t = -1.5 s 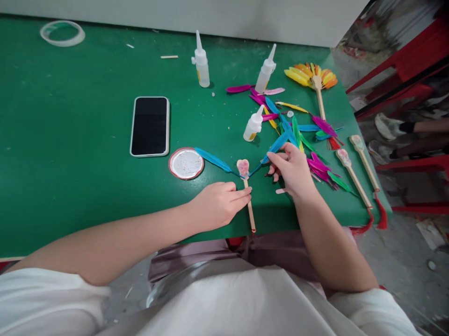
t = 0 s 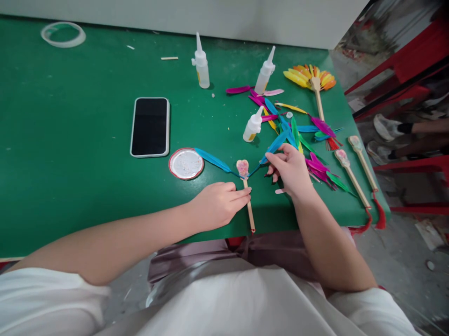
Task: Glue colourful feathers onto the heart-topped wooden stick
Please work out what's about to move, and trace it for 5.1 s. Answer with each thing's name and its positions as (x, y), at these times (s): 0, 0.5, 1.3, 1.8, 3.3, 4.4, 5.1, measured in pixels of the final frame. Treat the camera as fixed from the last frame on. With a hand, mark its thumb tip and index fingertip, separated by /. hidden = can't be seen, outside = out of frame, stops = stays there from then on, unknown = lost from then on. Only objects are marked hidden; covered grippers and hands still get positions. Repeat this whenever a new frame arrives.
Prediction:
left hand: (238, 202)/(250, 198) (239, 202)/(250, 198) (238, 202)/(250, 198) (238, 202)/(250, 198) (238, 196)/(244, 188) (235, 194)/(247, 179) (233, 193)/(246, 179)
right hand: (265, 154)/(272, 155) (264, 154)/(269, 154) (267, 151)/(268, 159) (268, 151)/(270, 158) (266, 152)/(269, 159) (266, 151)/(269, 159) (277, 157)/(269, 149)

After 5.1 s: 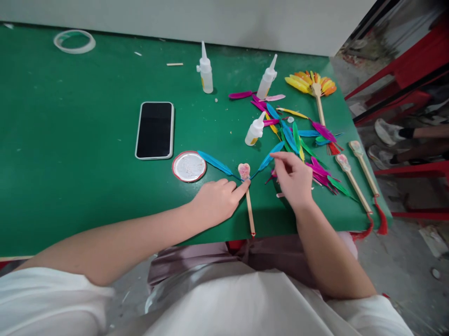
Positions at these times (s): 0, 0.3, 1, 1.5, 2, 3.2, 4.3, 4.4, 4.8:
blue feather: (215, 163) (215, 163) (215, 163) (215, 163) (215, 163) (215, 163) (215, 163) (215, 163) (202, 155)
left hand: (235, 196)/(247, 182) (236, 195)/(247, 182) (235, 194)/(245, 182) (236, 194)/(246, 181) (235, 193)/(245, 181) (235, 191)/(246, 180) (229, 173)/(235, 172) (227, 173)/(236, 173) (228, 173)/(236, 177)
right hand: (279, 161)/(270, 153) (263, 179)/(251, 175) (260, 176)/(250, 173) (260, 177)/(251, 176) (261, 176)/(253, 177) (260, 176)/(251, 177) (262, 182)/(247, 179) (260, 183)/(245, 179) (258, 184)/(244, 181)

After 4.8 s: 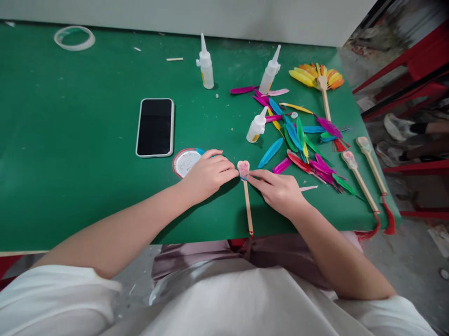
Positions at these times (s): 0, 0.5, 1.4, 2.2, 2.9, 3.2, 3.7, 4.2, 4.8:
blue feather: (202, 152) (208, 154) (206, 154) (209, 155) (222, 164) (219, 163) (218, 162) (201, 149) (201, 150)
left hand: (229, 170)/(237, 175) (231, 172)/(238, 177) (228, 170)/(237, 176) (229, 170)/(241, 175) (224, 158)/(226, 158) (226, 155)/(217, 157) (218, 149)/(214, 154) (234, 174)/(239, 168) (231, 171)/(236, 175)
right hand: (260, 182)/(246, 179) (258, 181)/(247, 178) (257, 182)/(247, 180) (257, 183)/(245, 178) (256, 183)/(244, 179) (275, 172)/(259, 167) (273, 166)/(270, 168) (257, 183)/(242, 178) (252, 184)/(242, 180)

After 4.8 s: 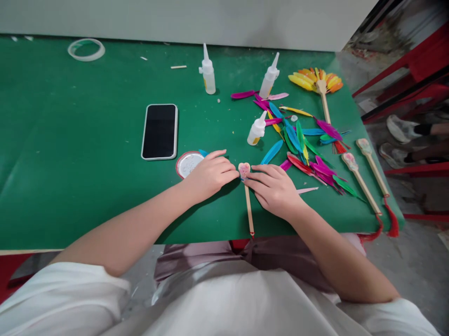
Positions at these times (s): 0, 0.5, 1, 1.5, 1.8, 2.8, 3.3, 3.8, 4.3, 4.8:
blue feather: (203, 153) (208, 155) (210, 156) (207, 155) (207, 156) (207, 155) (205, 153) (208, 155) (209, 156) (218, 163)
left hand: (232, 173)/(237, 176) (234, 173)/(238, 178) (234, 172)/(239, 179) (234, 175)/(241, 176) (237, 180)/(245, 181) (236, 180)/(246, 180) (233, 169)/(242, 164) (239, 180)/(245, 180) (239, 182)/(250, 180) (243, 199)/(248, 187)
right hand: (253, 185)/(243, 182) (252, 185)/(243, 182) (253, 186)/(243, 182) (259, 182)/(249, 179) (259, 182)/(247, 182) (255, 183)/(246, 182) (258, 182)/(245, 180) (252, 182)/(243, 182) (269, 173)/(255, 173) (262, 186)/(250, 182)

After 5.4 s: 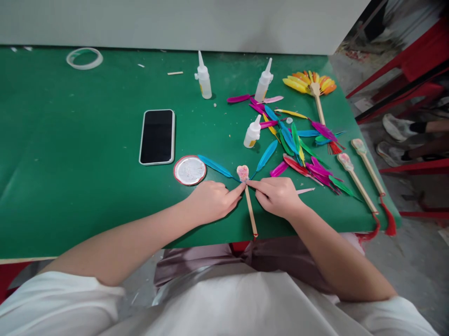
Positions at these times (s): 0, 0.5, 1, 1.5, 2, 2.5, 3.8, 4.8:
left hand: (239, 197)/(245, 184) (239, 196)/(244, 183) (236, 193)/(243, 184) (230, 179)/(237, 174) (228, 177)/(234, 178) (227, 177)/(234, 178) (236, 187)/(242, 186) (231, 184)/(242, 179)
right hand: (258, 187)/(247, 183) (257, 188)/(246, 184) (258, 184)/(248, 180) (259, 184)/(248, 180) (252, 188)/(242, 188) (250, 187)/(240, 187) (256, 187)/(248, 184) (243, 196)/(256, 200)

